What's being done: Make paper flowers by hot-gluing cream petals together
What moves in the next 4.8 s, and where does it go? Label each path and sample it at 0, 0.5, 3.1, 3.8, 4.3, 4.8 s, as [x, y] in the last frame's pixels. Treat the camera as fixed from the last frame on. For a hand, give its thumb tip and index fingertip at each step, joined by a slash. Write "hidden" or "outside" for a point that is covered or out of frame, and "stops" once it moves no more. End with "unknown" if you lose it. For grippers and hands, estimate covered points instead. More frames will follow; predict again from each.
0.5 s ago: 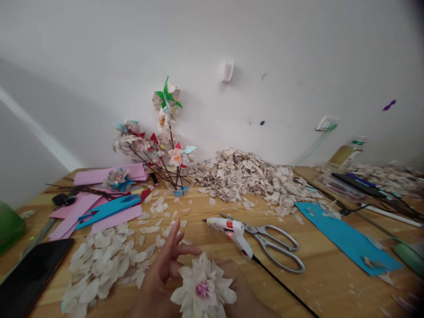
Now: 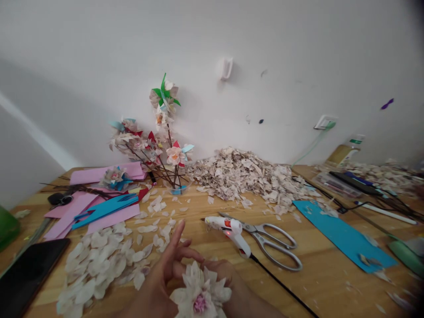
cream paper flower with pink center: [200, 296] [196, 290] hidden [177, 251] stops
bundle of brown twigs: [87, 189] [87, 189] [71, 185] [77, 184] [122, 186] [147, 183]
left hand: [193, 300]/[179, 221] [197, 287]/[179, 220] [90, 194]/[104, 183] [105, 208]/[124, 195] [146, 233]/[163, 214] [136, 226]/[147, 206]

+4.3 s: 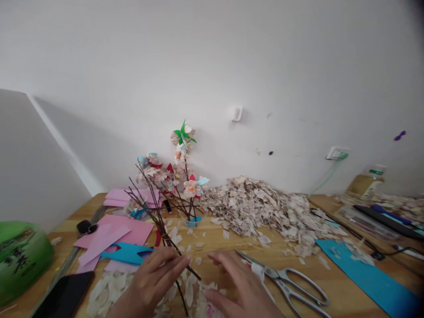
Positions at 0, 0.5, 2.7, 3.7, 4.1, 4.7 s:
bundle of brown twigs: [161, 230] [180, 227] [129, 231] [119, 219] stops
single brown twig: hidden hidden [176, 270] [213, 230] [198, 238] [156, 275]
left hand: [172, 275]/[190, 256] [164, 267]/[178, 248] [128, 224]/[134, 217] unknown
right hand: [210, 294]/[206, 255] [172, 259]/[167, 250] [220, 297]/[214, 312] [235, 250]/[236, 269] [218, 262]/[215, 278] [244, 310]/[225, 273]

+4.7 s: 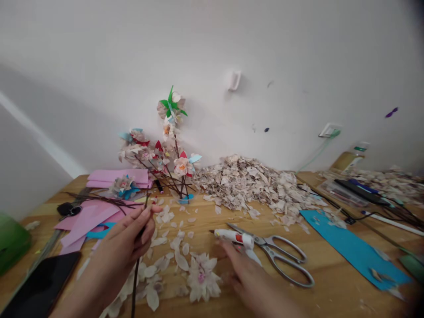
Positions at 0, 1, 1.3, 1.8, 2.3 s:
cream paper flower with pink center: [203, 277] [213, 255] [209, 267] [207, 267] [206, 269]
single brown twig: [138, 256] [179, 247] stops
left hand: [157, 209]/[156, 221] [189, 241]/[182, 215] [213, 302]/[206, 233] [214, 294]/[213, 249] [208, 278]/[205, 245]
right hand: [234, 274]/[216, 244] [212, 274]/[222, 239] [210, 291]/[218, 243] [211, 294]/[217, 245] [212, 286]/[219, 243]

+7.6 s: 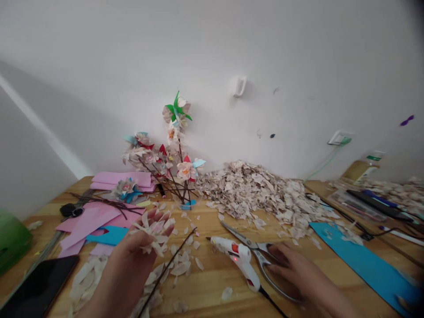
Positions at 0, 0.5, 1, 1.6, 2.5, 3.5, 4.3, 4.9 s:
cream paper flower with pink center: [154, 232] [154, 233] [154, 234] [175, 252] [180, 260] [175, 258] [142, 227] [144, 230]
single brown twig: [166, 269] [166, 269] [166, 269] [166, 269] [166, 269] [166, 269] [166, 269] [160, 280]
right hand: [273, 261]/[269, 253] [196, 229]/[194, 218] unknown

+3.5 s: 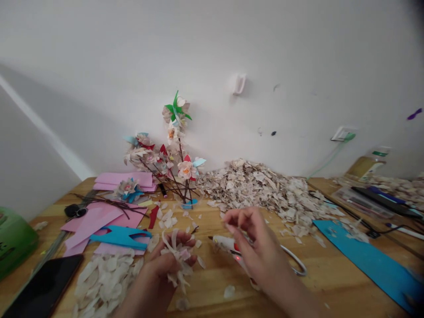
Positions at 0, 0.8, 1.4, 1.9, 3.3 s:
cream paper flower with pink center: [176, 256] [142, 226] [145, 229] [140, 229] [184, 252]
single brown twig: [195, 230] [195, 230] [162, 279] [201, 277] [199, 292]
left hand: [183, 262]/[187, 237] [143, 228]/[144, 197] [146, 229]/[148, 199] [143, 229]/[146, 199] [192, 262]/[189, 233]
right hand: [233, 224]/[241, 229] outside [170, 273]/[167, 269] [203, 285]/[199, 297] unknown

